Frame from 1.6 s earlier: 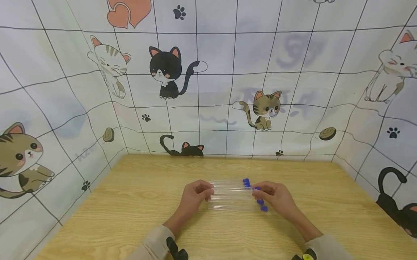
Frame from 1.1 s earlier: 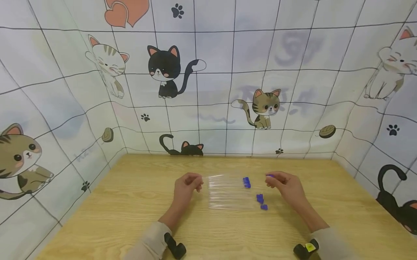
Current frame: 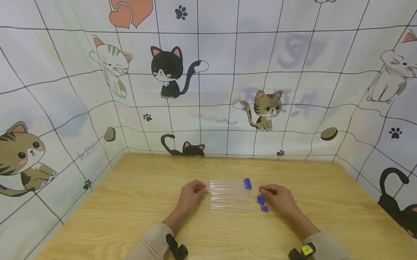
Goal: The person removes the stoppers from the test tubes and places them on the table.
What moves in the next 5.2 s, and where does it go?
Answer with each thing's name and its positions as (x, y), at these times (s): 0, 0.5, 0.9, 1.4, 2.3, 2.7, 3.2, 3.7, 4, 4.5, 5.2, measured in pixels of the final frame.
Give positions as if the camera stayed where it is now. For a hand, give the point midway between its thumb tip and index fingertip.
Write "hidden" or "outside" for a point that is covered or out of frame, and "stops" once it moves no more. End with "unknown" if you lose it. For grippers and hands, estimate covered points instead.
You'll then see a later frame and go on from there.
clear test tube: (229, 187) (229, 187) (229, 187) (229, 187) (229, 187) (229, 187) (230, 186) (233, 180) (234, 179) (233, 183) (233, 184)
blue stopper: (248, 187) (248, 187) (248, 187) (248, 187) (248, 187) (248, 187) (250, 186) (255, 179) (256, 179) (254, 181) (254, 183)
right hand: (263, 188) (260, 191) (260, 190) (262, 185) (257, 191) (257, 187) (258, 185) (260, 182) (260, 182) (258, 183) (255, 184)

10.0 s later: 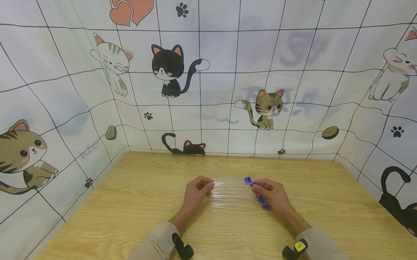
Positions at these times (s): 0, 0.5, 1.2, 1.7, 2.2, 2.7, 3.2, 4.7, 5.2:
clear test tube: (233, 183) (233, 184) (232, 184) (232, 184) (233, 184) (233, 184) (232, 184) (234, 179) (201, 167)
blue stopper: (253, 184) (253, 185) (253, 186) (253, 186) (253, 185) (254, 184) (253, 185) (256, 179) (276, 172)
left hand: (216, 184) (215, 183) (215, 183) (216, 183) (216, 184) (216, 184) (216, 184) (215, 179) (191, 169)
right hand: (256, 186) (256, 187) (256, 188) (257, 188) (257, 186) (257, 186) (256, 187) (258, 182) (279, 174)

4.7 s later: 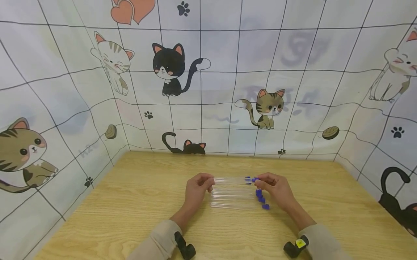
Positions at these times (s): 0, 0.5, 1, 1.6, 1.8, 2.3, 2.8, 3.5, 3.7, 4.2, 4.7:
clear test tube: (235, 178) (201, 167) (223, 179) (227, 182) (229, 183) (230, 185) stops
blue stopper: (256, 179) (276, 172) (261, 181) (256, 185) stops
left hand: (216, 179) (191, 169) (207, 177) (209, 180) (210, 183) stops
right hand: (259, 182) (279, 173) (265, 181) (260, 185) (259, 185) (258, 185) (258, 185) (259, 183) stops

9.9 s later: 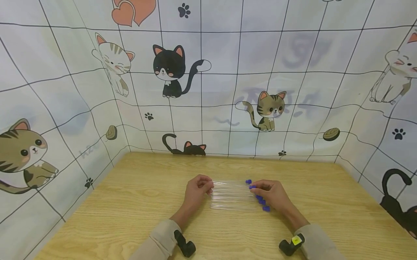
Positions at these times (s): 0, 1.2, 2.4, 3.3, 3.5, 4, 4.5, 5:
clear test tube: (232, 184) (232, 182) (233, 183) (213, 171) (218, 176) (225, 181) (228, 182) (231, 184)
blue stopper: (252, 187) (252, 183) (253, 184) (271, 174) (268, 176) (260, 180) (255, 182) (255, 183)
left hand: (215, 183) (215, 182) (216, 183) (200, 175) (203, 177) (207, 180) (211, 181) (213, 184)
right hand: (254, 190) (255, 184) (255, 185) (271, 175) (271, 176) (264, 179) (260, 181) (259, 182)

